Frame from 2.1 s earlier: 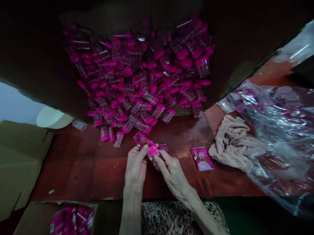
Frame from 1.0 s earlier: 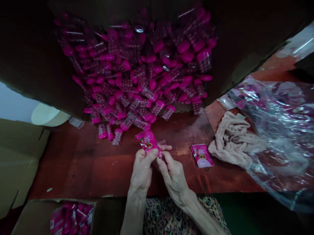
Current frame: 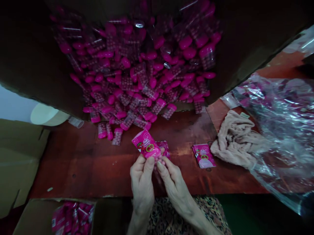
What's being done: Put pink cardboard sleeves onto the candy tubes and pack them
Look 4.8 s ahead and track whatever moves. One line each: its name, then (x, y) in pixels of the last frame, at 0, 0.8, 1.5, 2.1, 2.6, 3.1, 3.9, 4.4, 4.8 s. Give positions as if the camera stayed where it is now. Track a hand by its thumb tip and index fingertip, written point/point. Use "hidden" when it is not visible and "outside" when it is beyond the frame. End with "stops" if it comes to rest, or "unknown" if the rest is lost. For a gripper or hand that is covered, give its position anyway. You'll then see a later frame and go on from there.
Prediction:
pink printed sleeve: (146, 144) (143, 145) (145, 147) (147, 150) (130, 156) hidden hidden hidden hidden
clear candy tube with pink cap: (156, 158) (153, 159) (156, 160) (157, 163) (137, 164) hidden hidden hidden hidden
pink printed sleeve: (162, 148) (162, 148) (162, 148) (162, 148) (162, 148) (162, 148) (162, 152) (150, 156) (135, 155)
left hand: (152, 155)/(156, 148) (148, 151)/(159, 148) (150, 156)/(159, 149) (152, 155)/(161, 151) (132, 160)/(141, 159) (104, 170)/(109, 168) (148, 154)/(151, 156) (149, 152)/(146, 151) (134, 149)/(132, 152)
right hand: (160, 165)/(153, 162) (156, 166)/(150, 166) (159, 161)/(150, 165) (153, 170)/(154, 176) (153, 170)/(153, 170) (206, 158)/(205, 154) (162, 155)/(158, 158) (153, 157)/(153, 168) (141, 156)/(143, 166)

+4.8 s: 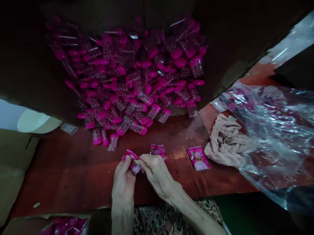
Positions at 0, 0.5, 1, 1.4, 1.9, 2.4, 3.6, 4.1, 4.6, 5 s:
pink printed sleeve: (132, 161) (119, 156) (118, 154) (119, 152) (127, 148) (131, 146) (143, 141) (146, 141) (143, 143) (145, 143)
clear candy tube with pink cap: (138, 129) (136, 125) (140, 137) (144, 141) (146, 158) (149, 157) (152, 157) (156, 157) (153, 159) (155, 160)
left hand: (130, 155)/(129, 158) (114, 153)/(112, 152) (113, 150)/(113, 146) (113, 150)/(113, 148) (138, 152)/(125, 140) (135, 145)/(131, 140) (146, 146)/(152, 149) (150, 148)/(158, 146) (146, 151)/(150, 146) (147, 152)/(153, 148)
right hand: (139, 162)/(141, 172) (136, 130)/(132, 125) (141, 147)/(140, 141) (145, 147)/(144, 142) (146, 166)/(144, 153) (148, 165)/(147, 153) (153, 165)/(149, 150) (156, 163)/(153, 151) (153, 164)/(150, 154) (152, 164)/(150, 153)

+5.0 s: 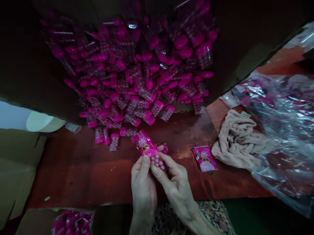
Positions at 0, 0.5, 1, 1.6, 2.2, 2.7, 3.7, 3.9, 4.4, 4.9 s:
pink printed sleeve: (145, 144) (142, 148) (144, 151) (148, 154) hidden hidden hidden hidden hidden hidden
pink printed sleeve: (163, 149) (163, 149) (163, 149) (163, 149) (163, 149) (163, 149) (159, 159) (155, 165) (157, 171) (151, 165)
left hand: (147, 153)/(154, 149) (147, 153)/(154, 150) (150, 155)/(154, 157) (153, 161)/(156, 169) (91, 193)/(100, 185) (246, 153)/(253, 155) (142, 163)/(145, 164) (155, 161)/(156, 161) (157, 163)/(154, 161) (149, 160)/(148, 157)
right hand: (153, 165)/(151, 154) (151, 167)/(147, 159) (151, 164)/(152, 162) (147, 168)/(157, 160) (236, 158)/(233, 149) (254, 152)/(239, 154) (162, 159)/(158, 160) (162, 167)/(157, 165) (161, 169)/(158, 173) (159, 164)/(155, 169)

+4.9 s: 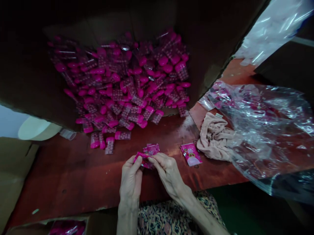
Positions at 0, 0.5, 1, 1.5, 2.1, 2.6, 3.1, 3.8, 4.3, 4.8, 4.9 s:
pink printed sleeve: (144, 160) (132, 154) (132, 152) (136, 152) (141, 147) (142, 146) (143, 145) (141, 143) (140, 145) (136, 148) (136, 149)
clear candy tube with pink cap: (158, 117) (159, 119) (158, 147) (153, 161) (154, 159) (156, 157) (158, 156) (155, 157) (154, 157) (150, 160) (150, 160)
left hand: (142, 155)/(141, 154) (127, 148)/(125, 147) (126, 146)/(127, 144) (130, 146)/(135, 146) (144, 146)/(144, 144) (151, 149)/(149, 145) (149, 148)/(152, 145) (146, 147)/(152, 145) (146, 151)/(153, 147) (140, 150)/(149, 147) (138, 151)/(146, 147)
right hand: (150, 158)/(148, 165) (152, 126)/(151, 123) (155, 149)/(157, 140) (153, 163)/(150, 154) (152, 160)/(153, 152) (155, 160)/(154, 151) (155, 160)/(159, 146) (156, 161)/(154, 164) (154, 162)/(152, 163) (152, 164)/(150, 167) (150, 165)/(148, 167)

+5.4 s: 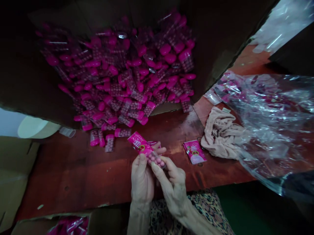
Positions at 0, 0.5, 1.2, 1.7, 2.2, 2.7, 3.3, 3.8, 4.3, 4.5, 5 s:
pink printed sleeve: (140, 144) (141, 143) (141, 143) (139, 149) (137, 149) (138, 145) (136, 145) (130, 148) (133, 148) stops
clear candy tube with pink cap: (155, 159) (154, 156) (156, 156) (154, 161) (154, 163) (152, 161) (149, 159) (146, 162) (149, 161) (150, 161) (148, 159)
left hand: (144, 151)/(153, 147) (143, 151)/(154, 146) (144, 153)/(151, 150) (143, 152)/(151, 153) (142, 155)/(146, 150) (143, 152)/(149, 149) (142, 149)/(148, 148) (141, 151)/(146, 149) (140, 152)/(148, 149) (141, 153)/(149, 149) (132, 148)/(141, 145)
right hand: (154, 165)/(151, 163) (154, 159)/(152, 163) (156, 159)/(154, 165) (154, 163)/(151, 165) (152, 168)/(151, 165) (151, 164)/(149, 167) (148, 165)/(145, 163) (146, 166)/(142, 167) (147, 164)/(145, 166) (147, 165)/(145, 169) (149, 160)/(147, 167)

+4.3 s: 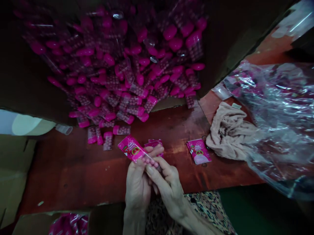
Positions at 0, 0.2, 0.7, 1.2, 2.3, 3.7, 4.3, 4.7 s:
pink printed sleeve: (132, 149) (133, 149) (133, 150) (136, 152) (139, 147) (139, 140) (138, 143) (137, 147)
clear candy tube with pink cap: (149, 163) (151, 163) (148, 160) (151, 162) (153, 155) (149, 156) (148, 158) (148, 160)
left hand: (140, 154)/(149, 150) (140, 155)/(149, 150) (130, 149)/(141, 145) (134, 148)/(140, 145) (138, 146)/(140, 146) (141, 144)/(149, 147) (139, 148)/(149, 148) (139, 148)/(146, 146)
right hand: (147, 167)/(144, 168) (148, 168)/(145, 171) (150, 163)/(147, 169) (147, 164)/(145, 151) (151, 158)/(148, 146) (151, 160)/(147, 165) (150, 163)/(145, 166) (142, 161)/(142, 161)

